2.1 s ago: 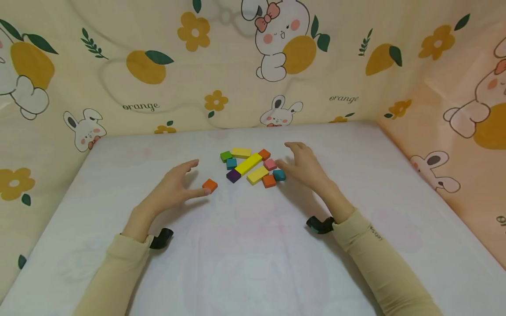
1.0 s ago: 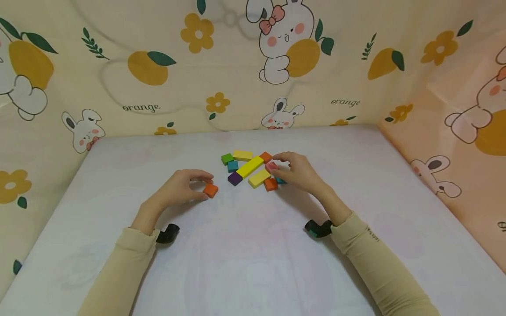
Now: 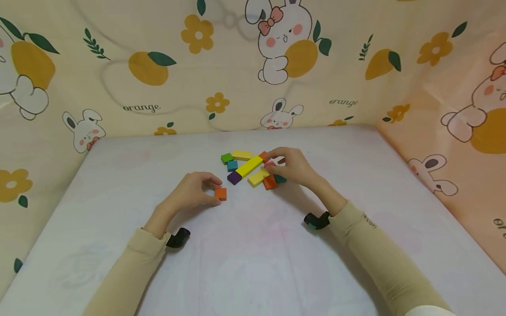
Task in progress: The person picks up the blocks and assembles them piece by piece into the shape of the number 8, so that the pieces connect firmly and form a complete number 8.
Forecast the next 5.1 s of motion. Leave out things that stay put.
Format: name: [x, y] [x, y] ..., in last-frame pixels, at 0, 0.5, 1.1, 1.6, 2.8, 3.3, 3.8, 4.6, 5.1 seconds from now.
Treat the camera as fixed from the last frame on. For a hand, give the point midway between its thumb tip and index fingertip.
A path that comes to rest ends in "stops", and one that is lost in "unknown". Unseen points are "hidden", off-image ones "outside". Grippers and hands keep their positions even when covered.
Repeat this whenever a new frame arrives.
long bright yellow block: [249, 166] [249, 166] [250, 166] [250, 166] [251, 165] [255, 164] [253, 182] [245, 202] [245, 201]
right hand: [270, 164] [264, 157] [260, 162] [259, 163] [260, 162] [266, 163] [266, 183] [259, 199] [258, 199]

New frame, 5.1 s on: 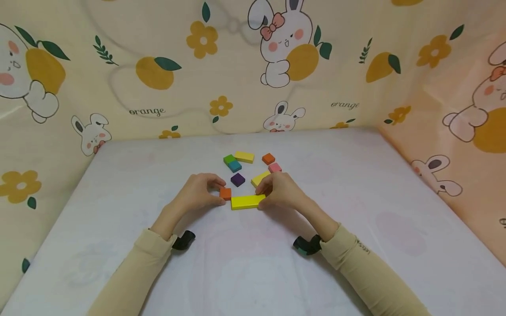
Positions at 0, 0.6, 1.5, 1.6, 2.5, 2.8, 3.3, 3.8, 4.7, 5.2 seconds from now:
purple square block: [238, 179] [238, 179] [238, 179] [238, 179] [238, 180] [239, 181] [236, 174] [223, 198] [225, 214] [225, 214]
left hand: [231, 194] [231, 193] [231, 180] [233, 177] [243, 177] [243, 178] [240, 174] [227, 197] [229, 212] [229, 211]

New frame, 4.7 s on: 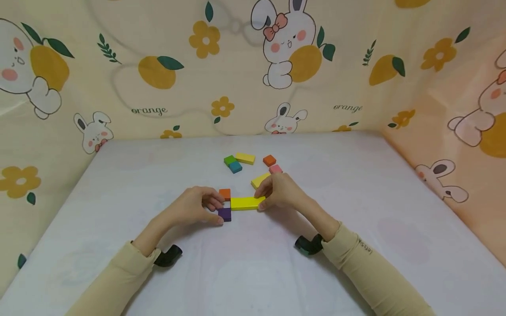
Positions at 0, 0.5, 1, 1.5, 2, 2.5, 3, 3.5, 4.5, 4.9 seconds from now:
right hand: [261, 202] [261, 202] [261, 202] [261, 202] [261, 203] [261, 203] [274, 187] [279, 185] [277, 189] [274, 190]

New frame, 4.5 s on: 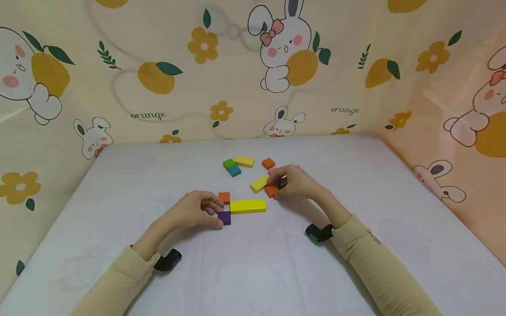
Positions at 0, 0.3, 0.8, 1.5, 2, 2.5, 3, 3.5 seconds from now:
right hand: [276, 191] [272, 192] [273, 194] [273, 195] [273, 195] [272, 195] [274, 192] [289, 177]

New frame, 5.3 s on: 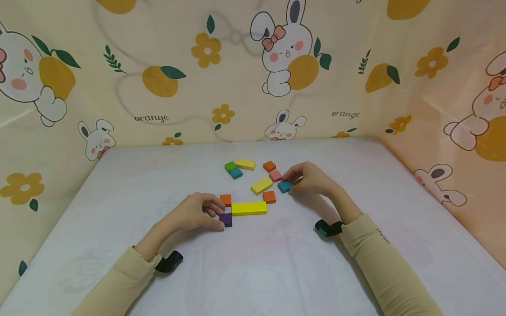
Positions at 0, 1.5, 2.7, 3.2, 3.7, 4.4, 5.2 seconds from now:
teal square block: [285, 186] [277, 178] [272, 222] [272, 220] stops
right hand: [290, 186] [281, 179] [276, 222] [276, 219] stops

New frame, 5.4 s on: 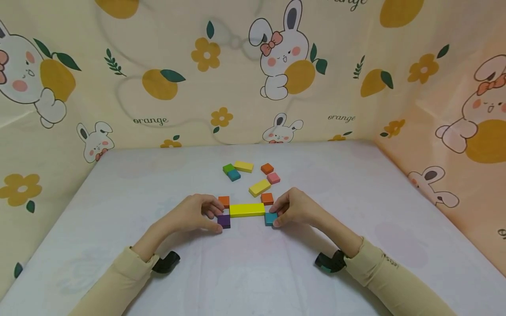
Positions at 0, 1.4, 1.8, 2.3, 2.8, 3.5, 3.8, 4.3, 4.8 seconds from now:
green square block: [228, 169] [228, 169] [228, 169] [229, 170] [228, 173] [227, 169] [220, 174] [219, 203] [226, 224]
left hand: [228, 219] [227, 169] [232, 166] [235, 170] [235, 173] [230, 170] [223, 177] [221, 206] [228, 225]

